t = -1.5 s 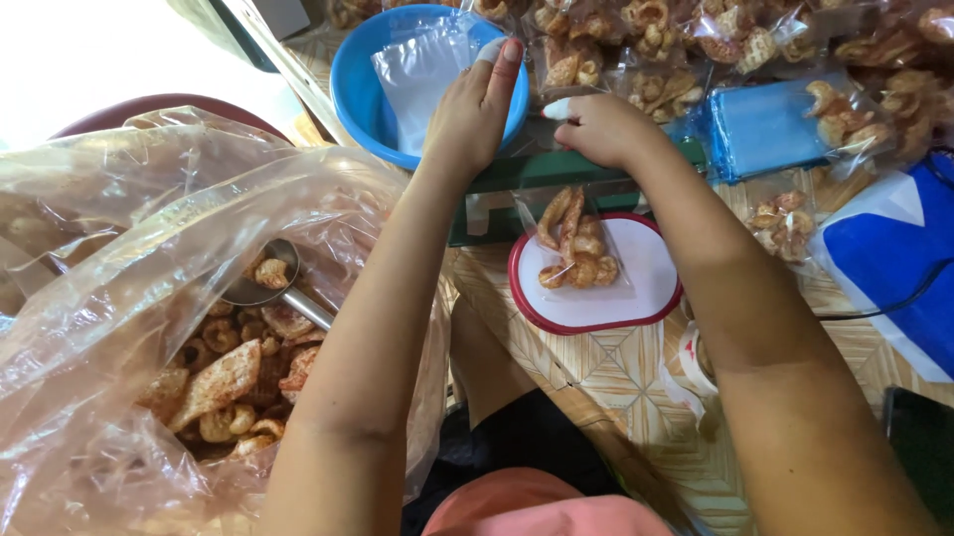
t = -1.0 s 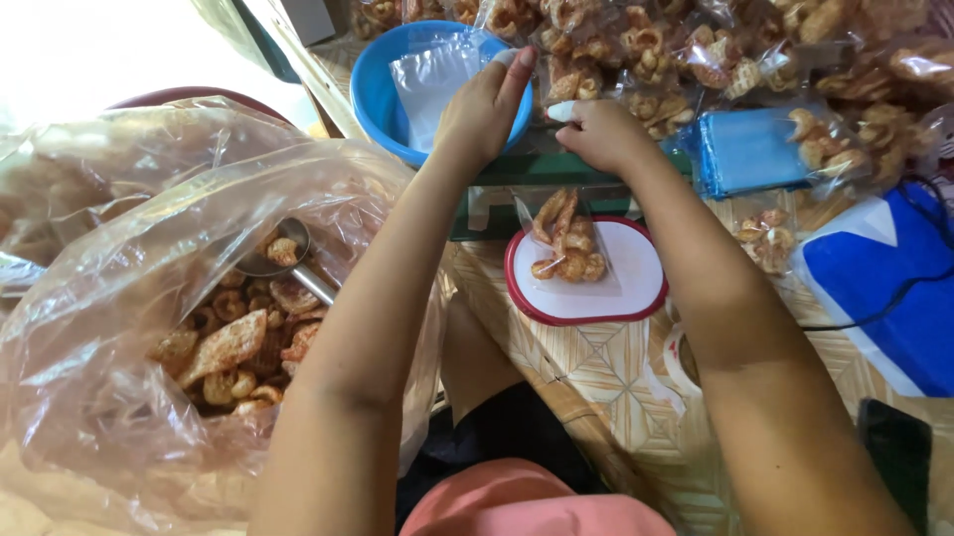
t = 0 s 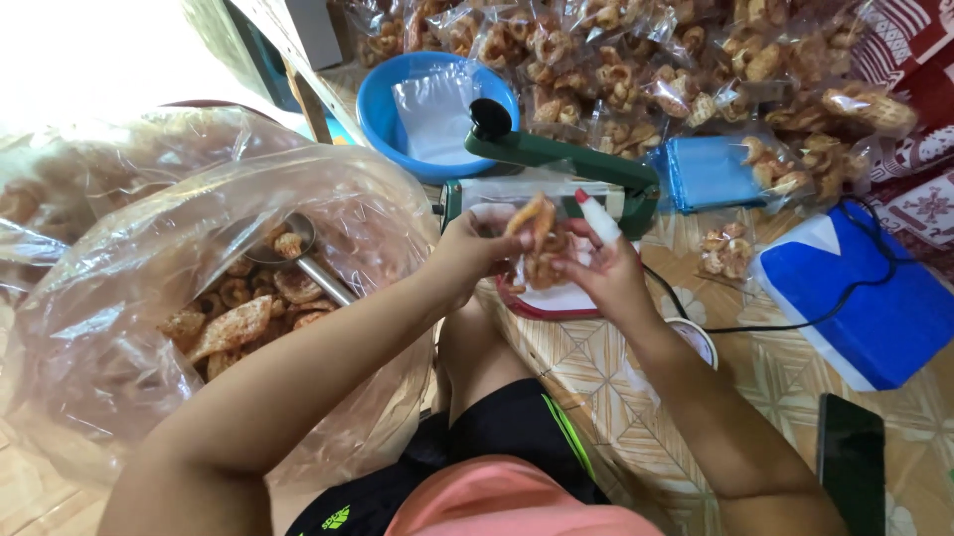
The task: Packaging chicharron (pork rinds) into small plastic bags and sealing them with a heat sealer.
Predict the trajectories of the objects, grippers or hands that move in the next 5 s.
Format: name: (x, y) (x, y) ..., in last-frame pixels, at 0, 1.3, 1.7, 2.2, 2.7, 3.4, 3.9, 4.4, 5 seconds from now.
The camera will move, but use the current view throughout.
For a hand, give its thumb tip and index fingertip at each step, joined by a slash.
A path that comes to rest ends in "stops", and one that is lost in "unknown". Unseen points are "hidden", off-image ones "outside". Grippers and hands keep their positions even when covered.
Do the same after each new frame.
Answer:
small clear plastic bag: hidden hidden hidden (449, 79) (462, 78) (326, 63) (60, 184) outside outside
metal scoop: (286, 241) (286, 241) (286, 241) (286, 241) (286, 241) (286, 241) (292, 240) (316, 263) (291, 301)
left hand: (541, 240)/(524, 222) (471, 137)/(463, 132) (463, 159)/(469, 159) (424, 87)/(424, 43) (448, 86)/(465, 67) (329, 63)/(303, 48) (51, 211)/(11, 218) outside outside
right hand: (549, 266)/(581, 194) outside (648, 183)/(638, 140) (581, 243)/(562, 208) (586, 277)/(564, 244) (441, 305)/(414, 272) (325, 272)/(300, 230) (398, 245)/(401, 239) (357, 263)/(355, 262)

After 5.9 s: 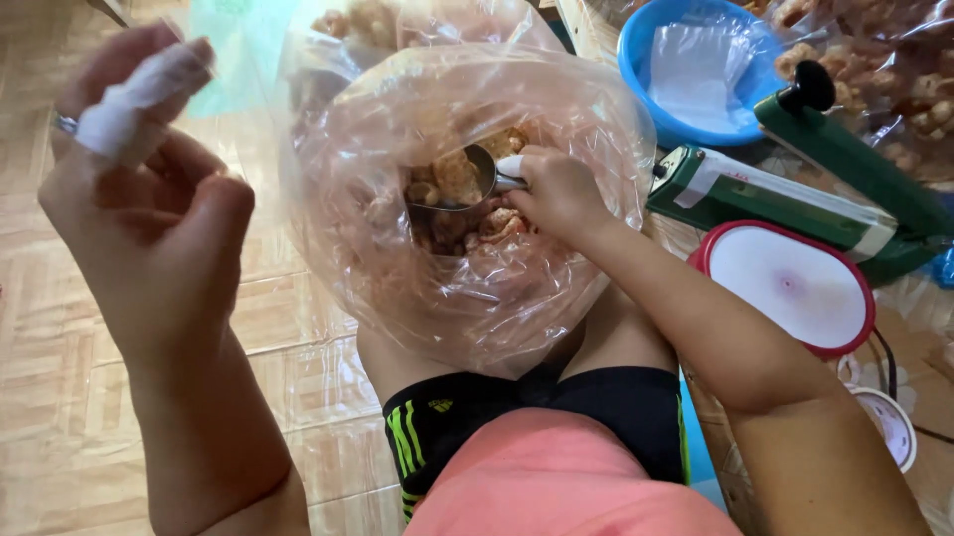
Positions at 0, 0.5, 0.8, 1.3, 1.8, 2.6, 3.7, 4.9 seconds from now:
small clear plastic bag: (246, 104) (399, 189) (480, 204) (497, 201) (441, 158) (509, 161) (348, 197) (498, 198)
metal scoop: (455, 179) (528, 188) (577, 183) (565, 178) (598, 103) hidden (492, 154) (492, 154)
left hand: (218, 177)/(202, 64) (358, 219)/(389, 147) (474, 223)/(492, 173) (524, 222)/(527, 159) (415, 160)/(432, 99) (490, 174)/(499, 94) (318, 239)/(326, 198) (453, 224)/(451, 195)
right hand: (507, 195)/(523, 185) (590, 212)/(582, 184) (646, 207)/(655, 166) (658, 162)/(657, 159) (751, 104)/(745, 108) (519, 230)/(551, 76) (505, 212)/(478, 188) (599, 150)/(609, 97)

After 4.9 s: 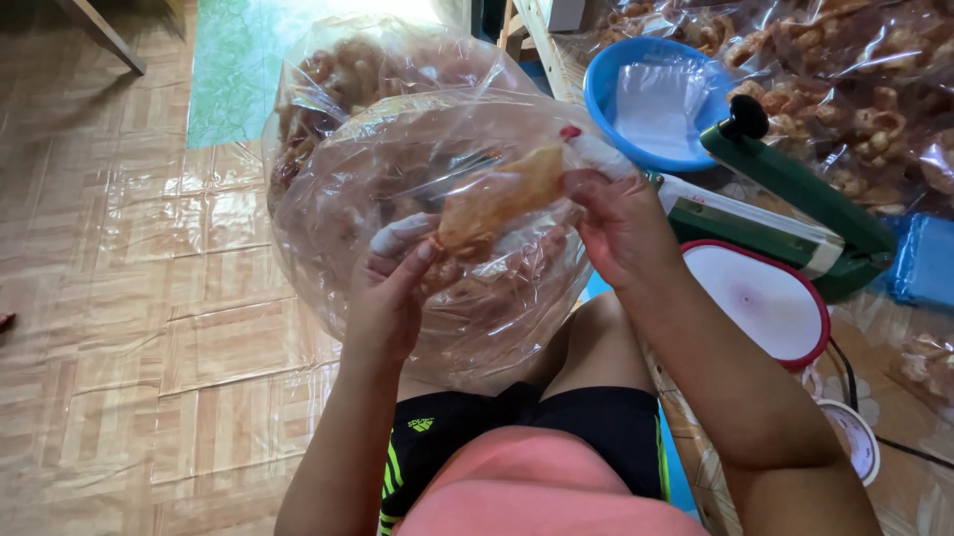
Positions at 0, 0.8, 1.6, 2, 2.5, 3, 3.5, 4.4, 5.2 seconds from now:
small clear plastic bag: (470, 220) (438, 222) (318, 220) (307, 233) (389, 244) (447, 245) (344, 218) (346, 223) (339, 231)
large flat pork rind: (504, 194) (434, 198) (339, 212) (334, 227) (389, 270) (453, 282) hidden hidden hidden
curved pork rind strip: hidden hidden (443, 238) (442, 241) (529, 179) (512, 236) (369, 228) (367, 232) (362, 234)
left hand: (427, 245)/(427, 219) (392, 242)/(428, 230) (313, 293)/(282, 245) (272, 290)/(269, 252) (344, 286)/(348, 254) (399, 286)/(408, 257) (298, 279)/(299, 235) (310, 279)/(311, 235) (302, 283)/(307, 243)
right hand: (560, 177)/(568, 130) (527, 239)/(550, 94) (481, 140)/(486, 109) (451, 247)/(425, 231) (577, 180)/(576, 97) (548, 233)/(526, 142) (779, 204)/(678, 131) (790, 259)/(707, 229) (703, 260)/(615, 195)

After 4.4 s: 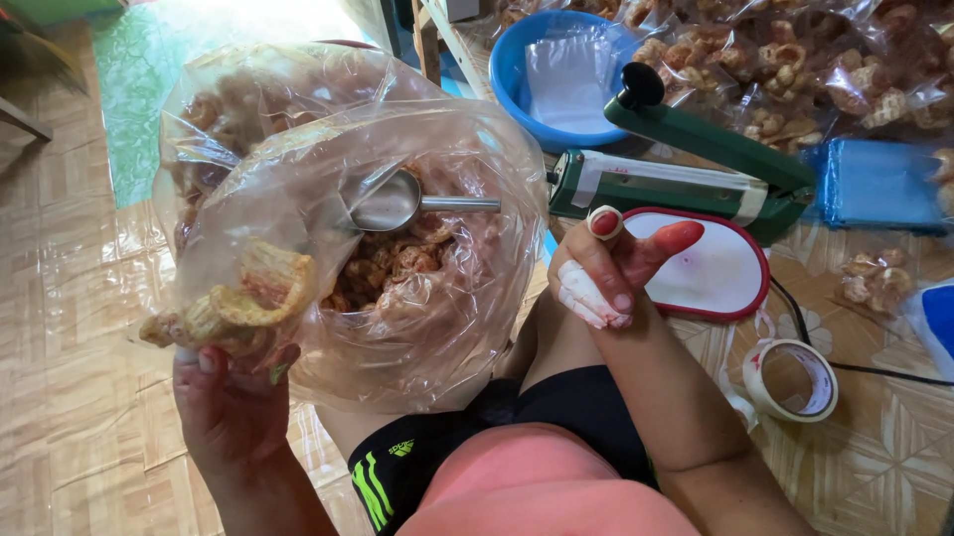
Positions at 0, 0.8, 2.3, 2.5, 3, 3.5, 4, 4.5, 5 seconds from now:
small clear plastic bag: (246, 283) (243, 292) (232, 303) (233, 303) (234, 304) (254, 298) (539, 223) (489, 231) (691, 225)
curved pork rind strip: (271, 287) (268, 290) (251, 298) (253, 298) (253, 300) (276, 294) (568, 219) (517, 223) (706, 233)
left hand: (214, 354)/(212, 303) (209, 359)/(212, 311) (194, 364)/(194, 328) (194, 363)/(193, 327) (195, 367)/(197, 334) (211, 356)/(212, 321) (503, 268)/(493, 241) (456, 291)/(435, 242) (686, 300)/(662, 181)
right hand: (696, 231)/(602, 222) (615, 247)/(525, 191) (446, 328)/(422, 284) (447, 331)/(422, 285) (447, 330)/(417, 284) (450, 326)/(427, 274) (592, 243)/(598, 206) (628, 223)/(578, 144) (747, 167)/(748, 132)

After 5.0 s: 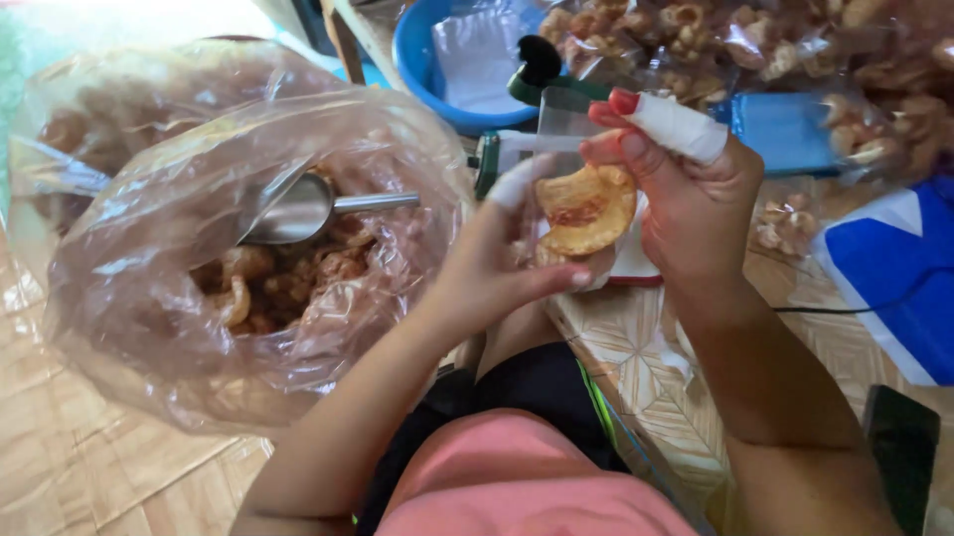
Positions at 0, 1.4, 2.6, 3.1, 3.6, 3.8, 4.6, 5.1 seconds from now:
small clear plastic bag: (581, 201) (625, 191) (579, 205) (579, 205) (579, 205) (579, 205) (575, 195) (573, 262)
green heat sealer: (544, 141) (544, 141) (590, 148) (592, 157) (591, 145) (585, 142) (600, 144) (600, 148)
left hand: (587, 276)/(554, 159) (637, 165)/(636, 128) (523, 141)/(524, 115) (519, 125)/(540, 122) (577, 44)/(547, 23) (575, 30)/(550, 22) (575, 23)/(551, 38) outside
right hand: (621, 137)/(620, 102) (642, 171)/(661, 140) (594, 126)/(575, 113) (581, 117)/(572, 116) (587, 99)/(577, 76) (647, 119)/(645, 95) (589, 197)/(594, 155) (598, 283)/(561, 238)

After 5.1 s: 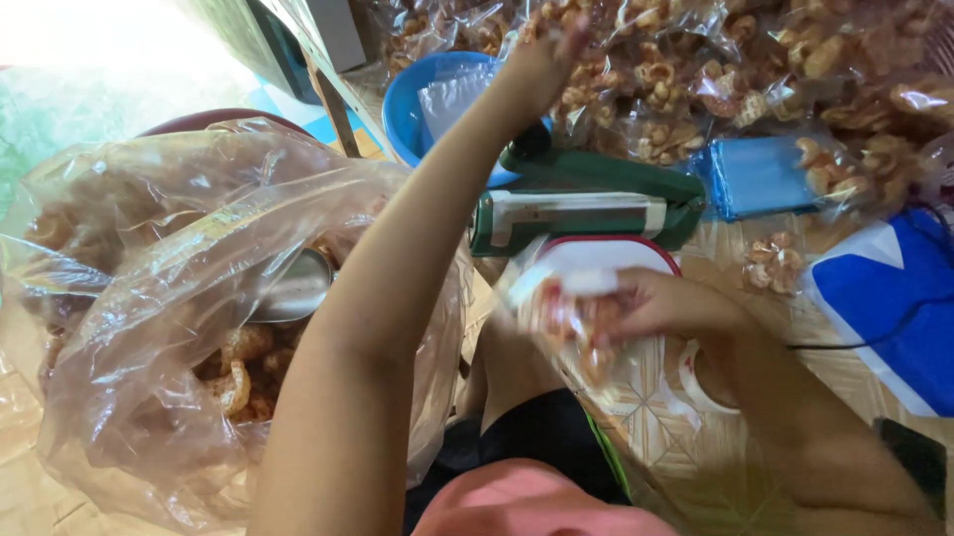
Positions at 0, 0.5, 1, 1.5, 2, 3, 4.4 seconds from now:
small clear plastic bag: hidden (468, 120) (471, 127) (418, 278) (182, 331) (69, 457) (254, 296)
metal scoop: (292, 286) (292, 286) (292, 286) (287, 287) (282, 289) (283, 355) (351, 245)
left hand: (586, 22)/(586, 66) (500, 172)/(491, 153) (471, 147)/(486, 121) (389, 279)/(421, 220) (114, 343)/(135, 320) outside (265, 325)/(247, 248)
right hand: (597, 343)/(556, 297) (627, 45)/outside (585, 260)/(574, 205) (463, 240)/(475, 173) (371, 286)/(368, 277) (321, 339)/(318, 329) (451, 254)/(478, 234)

